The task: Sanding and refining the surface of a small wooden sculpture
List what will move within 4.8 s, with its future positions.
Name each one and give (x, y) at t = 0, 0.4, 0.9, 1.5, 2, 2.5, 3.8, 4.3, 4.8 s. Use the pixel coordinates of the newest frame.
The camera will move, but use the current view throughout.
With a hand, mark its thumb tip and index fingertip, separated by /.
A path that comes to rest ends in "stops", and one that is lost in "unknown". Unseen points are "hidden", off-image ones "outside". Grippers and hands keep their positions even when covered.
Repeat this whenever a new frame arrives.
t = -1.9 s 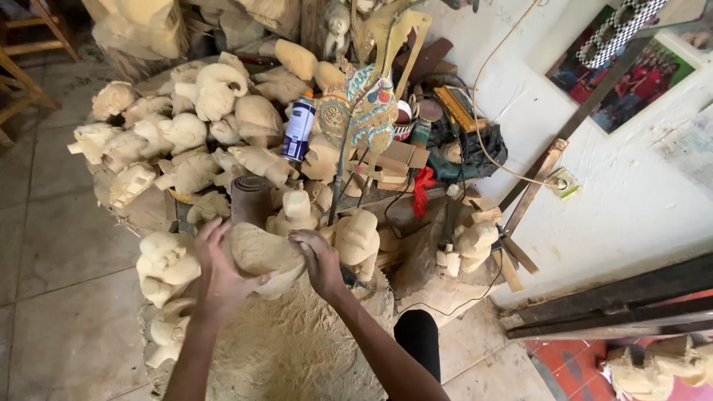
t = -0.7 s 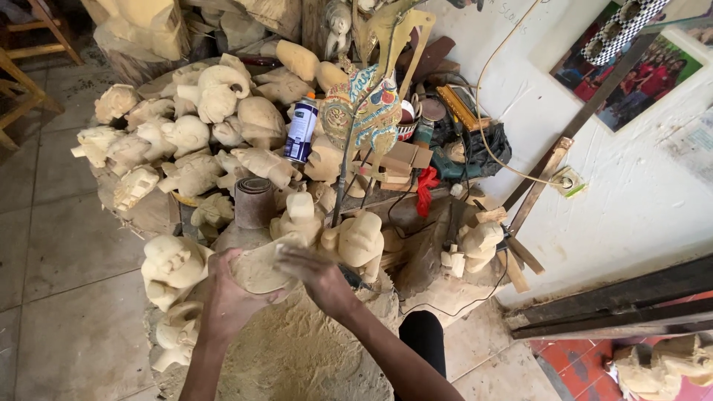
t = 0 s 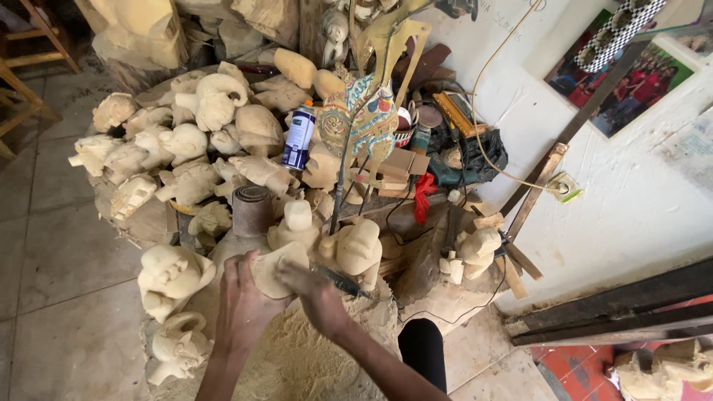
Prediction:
left hand: (287, 302)/(254, 249) (282, 308)/(255, 257) (285, 305)/(253, 259) (290, 306)/(251, 262) (284, 309)/(244, 245) (300, 312)/(245, 251) (295, 312)/(238, 251) (280, 306)/(231, 251) (285, 304)/(234, 248)
right hand: (293, 281)/(276, 280) (288, 302)/(264, 295) (291, 297)/(271, 289) (317, 279)/(292, 272) (293, 295)/(266, 289) (302, 266)/(294, 255) (294, 268)/(286, 282) (278, 300)/(254, 299) (278, 306)/(258, 298)

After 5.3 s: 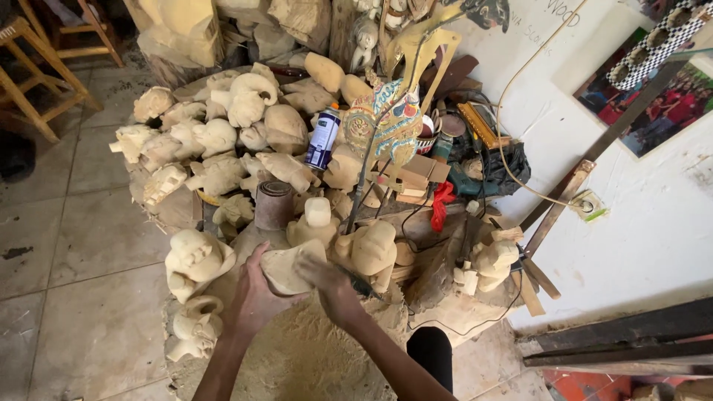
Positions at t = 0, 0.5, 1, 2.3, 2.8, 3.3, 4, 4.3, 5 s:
left hand: (307, 300)/(262, 244) (309, 302)/(264, 246) (305, 301)/(256, 245) (306, 301)/(254, 245) (297, 299)/(244, 247) (295, 301)/(249, 247) (303, 301)/(257, 244) (301, 301)/(258, 244) (306, 306)/(257, 250)
right hand: (309, 274)/(296, 269) (307, 260)/(302, 251) (311, 283)/(292, 275) (310, 289)/(295, 282) (347, 280)/(336, 266) (297, 285)/(283, 278) (312, 283)/(291, 278) (307, 289)/(280, 278) (324, 261)/(315, 251)

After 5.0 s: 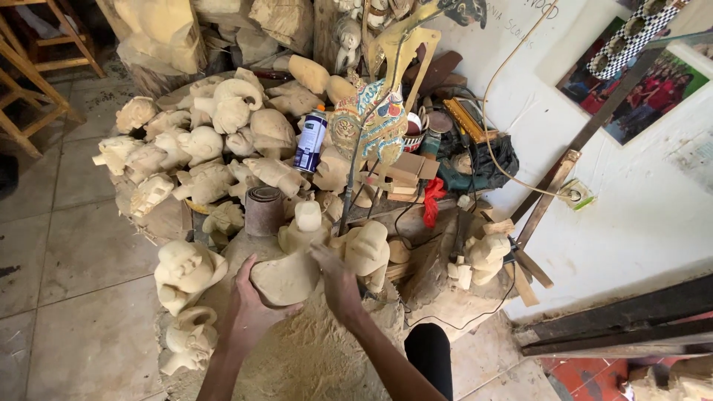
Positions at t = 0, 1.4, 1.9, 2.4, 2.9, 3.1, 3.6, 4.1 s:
small grey sandpaper piece: hidden hidden (305, 251) (294, 274) (301, 261) hidden hidden hidden
left hand: (300, 310)/(249, 256) (290, 311)/(246, 253) (291, 307)/(247, 252) (289, 303)/(252, 247) (295, 306)/(255, 254) (300, 306)/(262, 248) (299, 305)/(257, 250) (296, 299)/(250, 251)
right hand: (316, 264)/(307, 254) (318, 258)/(310, 245) (313, 268)/(304, 254) (297, 295)/(288, 285) (308, 279)/(296, 270) (303, 276)/(284, 261) (282, 295)/(270, 281) (319, 267)/(306, 257)

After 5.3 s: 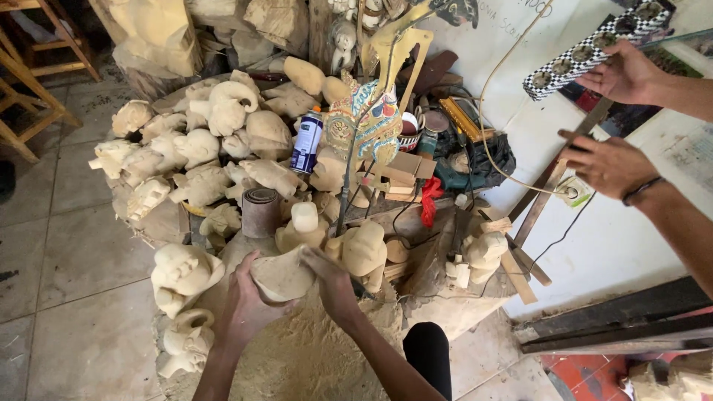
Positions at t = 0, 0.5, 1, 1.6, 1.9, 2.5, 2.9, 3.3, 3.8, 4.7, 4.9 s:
pale wooden figurine with flat base: (282, 275) (282, 279) (288, 271) (279, 271) (280, 276) (282, 274) (279, 273) (273, 271) (285, 281) (277, 290) (280, 285)
left hand: (297, 303)/(253, 254) (300, 307)/(251, 251) (297, 306)/(252, 252) (293, 300)/(246, 249) (299, 298)/(247, 258) (295, 305)/(248, 252) (295, 302)/(247, 254) (286, 300)/(234, 255) (302, 315)/(258, 254) (289, 292)/(263, 261) (291, 290)/(269, 258)
right hand: (309, 265)/(298, 255) (307, 274)/(293, 265) (283, 294)/(270, 282) (311, 278)/(297, 271) (310, 257)/(304, 251) (325, 263)/(315, 250) (317, 276)/(303, 272) (323, 285)/(317, 262) (299, 308)/(300, 259) (325, 300)/(327, 281) (342, 289)/(340, 273)

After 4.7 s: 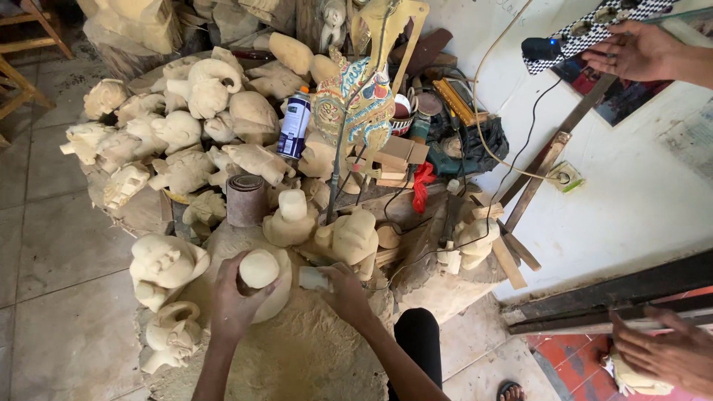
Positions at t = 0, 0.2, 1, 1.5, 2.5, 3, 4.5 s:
pale wooden figurine with flat base: (264, 281) (266, 276) (272, 277) (271, 277) (268, 272) (268, 268) (266, 265)
dark corded rotary tool: (342, 281) (342, 281) (342, 281) (319, 269) (319, 267) (303, 286) (277, 294)
left hand: (277, 283)/(249, 251) (279, 281)/(255, 248) (282, 282)/(262, 250) (281, 282)/(262, 249) (281, 275)/(258, 241) (272, 257)/(257, 237) (277, 261)/(260, 239)
right hand: (314, 290)/(317, 270) (332, 278)/(330, 261) (337, 283)/(329, 262) (339, 279)/(330, 260) (325, 278)/(325, 257) (311, 289)/(308, 271) (297, 297)/(294, 272)

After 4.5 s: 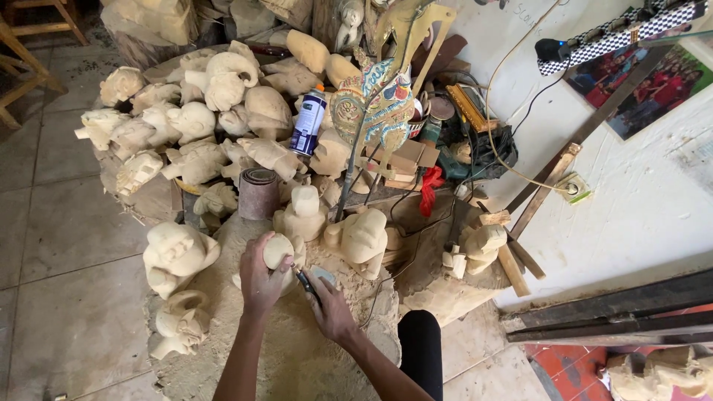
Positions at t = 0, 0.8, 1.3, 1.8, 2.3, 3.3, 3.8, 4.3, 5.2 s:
dark corded rotary tool: (308, 284) (319, 271) (315, 274) (312, 276) (318, 271) (314, 274) (315, 273) (313, 275) (317, 270)
right hand: (306, 292)/(304, 268) (315, 277)/(316, 258) (311, 280)/(311, 265) (309, 282)/(308, 267) (313, 276)/(316, 255) (312, 281)/(311, 263) (312, 279)/(314, 258) (312, 283)/(312, 264) (314, 275)/(315, 255)

